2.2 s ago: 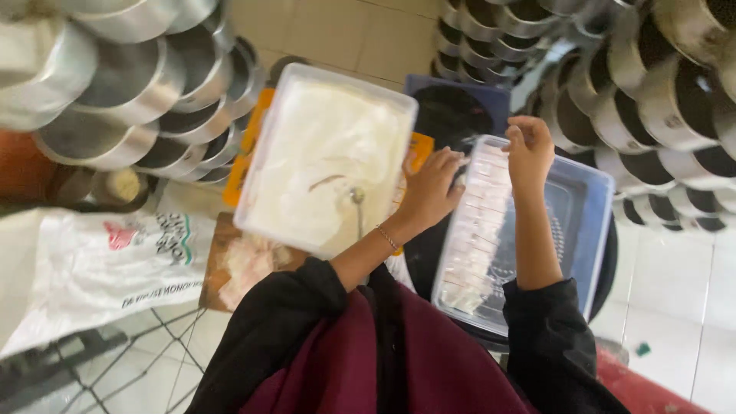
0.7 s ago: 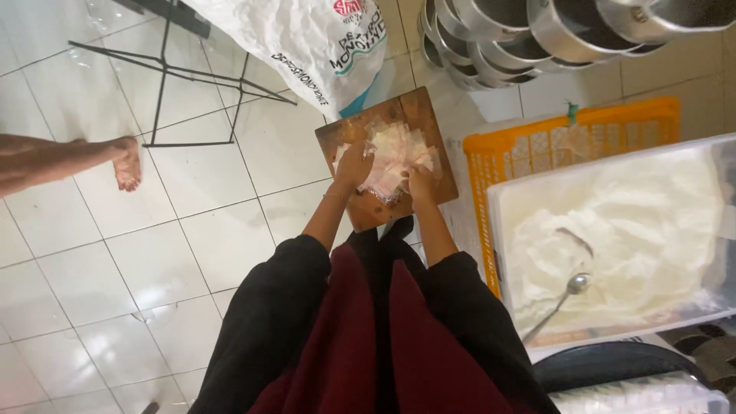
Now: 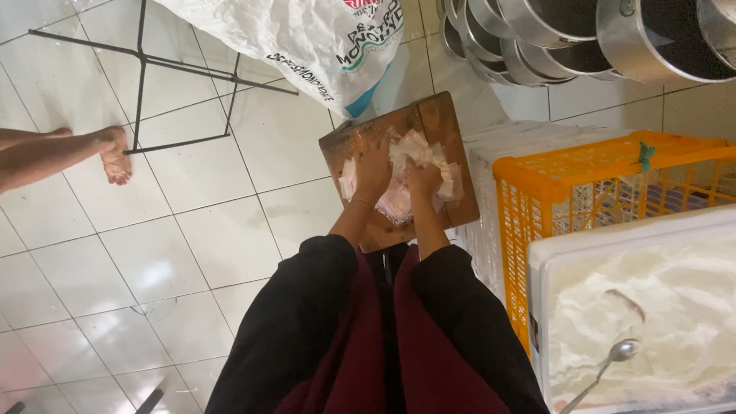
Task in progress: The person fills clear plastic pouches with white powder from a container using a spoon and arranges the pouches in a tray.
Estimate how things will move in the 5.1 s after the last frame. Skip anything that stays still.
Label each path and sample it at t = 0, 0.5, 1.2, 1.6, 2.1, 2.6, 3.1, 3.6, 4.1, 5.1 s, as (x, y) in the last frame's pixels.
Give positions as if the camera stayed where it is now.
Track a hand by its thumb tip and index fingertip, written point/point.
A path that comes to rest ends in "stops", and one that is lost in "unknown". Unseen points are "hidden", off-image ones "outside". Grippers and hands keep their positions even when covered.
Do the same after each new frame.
small clear zip pouch: hidden hidden (506, 241) outside outside outside outside outside outside outside
left hand: (389, 162)/(387, 139) (392, 163)/(378, 139) (496, 235)/(505, 225) outside outside outside outside outside outside outside
right hand: (407, 156)/(412, 171) (410, 173)/(408, 169) (493, 269)/(497, 258) outside outside outside outside outside outside outside

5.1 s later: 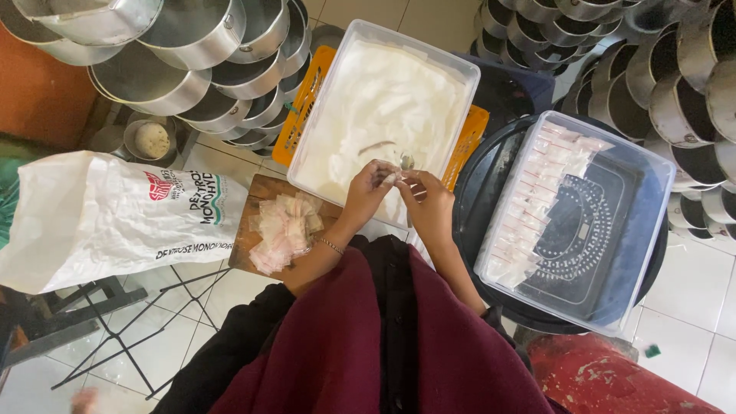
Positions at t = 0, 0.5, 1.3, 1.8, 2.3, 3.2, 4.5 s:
metal spoon: (409, 191) (409, 191) (409, 191) (410, 184) (408, 168) (388, 183) (401, 153)
small clear zip pouch: (393, 178) (392, 174) (394, 174) (364, 171) (343, 170) (330, 170) (359, 165)
left hand: (393, 178)/(395, 170) (388, 181)/(385, 163) (397, 190)/(398, 164) (377, 182)/(375, 155) (357, 179)/(349, 155) (343, 177)/(335, 154) (367, 178)/(362, 151)
right hand: (400, 183)/(405, 172) (406, 175)/(410, 175) (405, 175)/(413, 167) (407, 213)/(422, 209) (420, 172)/(428, 174) (411, 169)/(399, 179) (433, 126)/(421, 143)

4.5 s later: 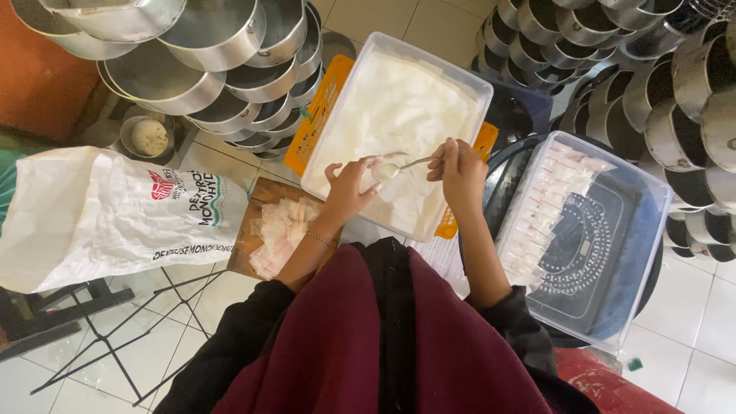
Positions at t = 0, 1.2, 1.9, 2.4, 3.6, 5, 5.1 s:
metal spoon: (412, 163) (406, 188) (409, 177) (416, 170) (401, 167) (410, 201) (410, 201)
small clear zip pouch: (373, 174) (341, 168) (350, 173) (361, 175) (376, 175) (394, 184) (395, 185)
left hand: (379, 187)/(376, 159) (353, 175)/(343, 151) (358, 184)/(353, 157) (368, 186)/(364, 158) (385, 190)/(378, 167) (392, 195)/(387, 168) (387, 192)/(386, 175)
right hand: (451, 140)/(438, 156) (432, 174)/(421, 185) (452, 165)/(435, 175) (466, 156)/(447, 168) (413, 154)/(413, 154) (413, 186)/(417, 183) (412, 187)/(416, 184)

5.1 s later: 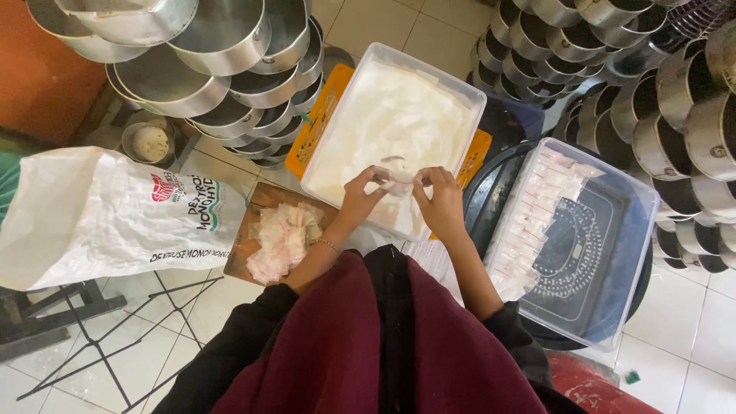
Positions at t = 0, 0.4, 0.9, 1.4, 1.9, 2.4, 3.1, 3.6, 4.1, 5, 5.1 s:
small clear zip pouch: (397, 183) (397, 184) (405, 191) (409, 194) (404, 197) (402, 193) stops
left hand: (389, 190)/(388, 173) (393, 185)/(391, 181) (403, 190)/(402, 184) (399, 190)/(399, 184) stops

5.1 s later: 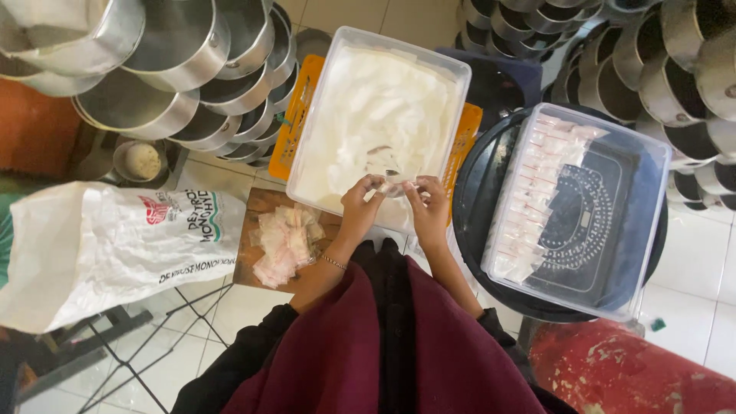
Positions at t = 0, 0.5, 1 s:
small clear zip pouch: (396, 187) (439, 194) (515, 204)
left hand: (386, 187)/(384, 183) (437, 196)/(434, 185) (510, 198)/(509, 191)
right hand: (407, 185)/(411, 185) (448, 194)/(445, 193) (529, 206)/(523, 203)

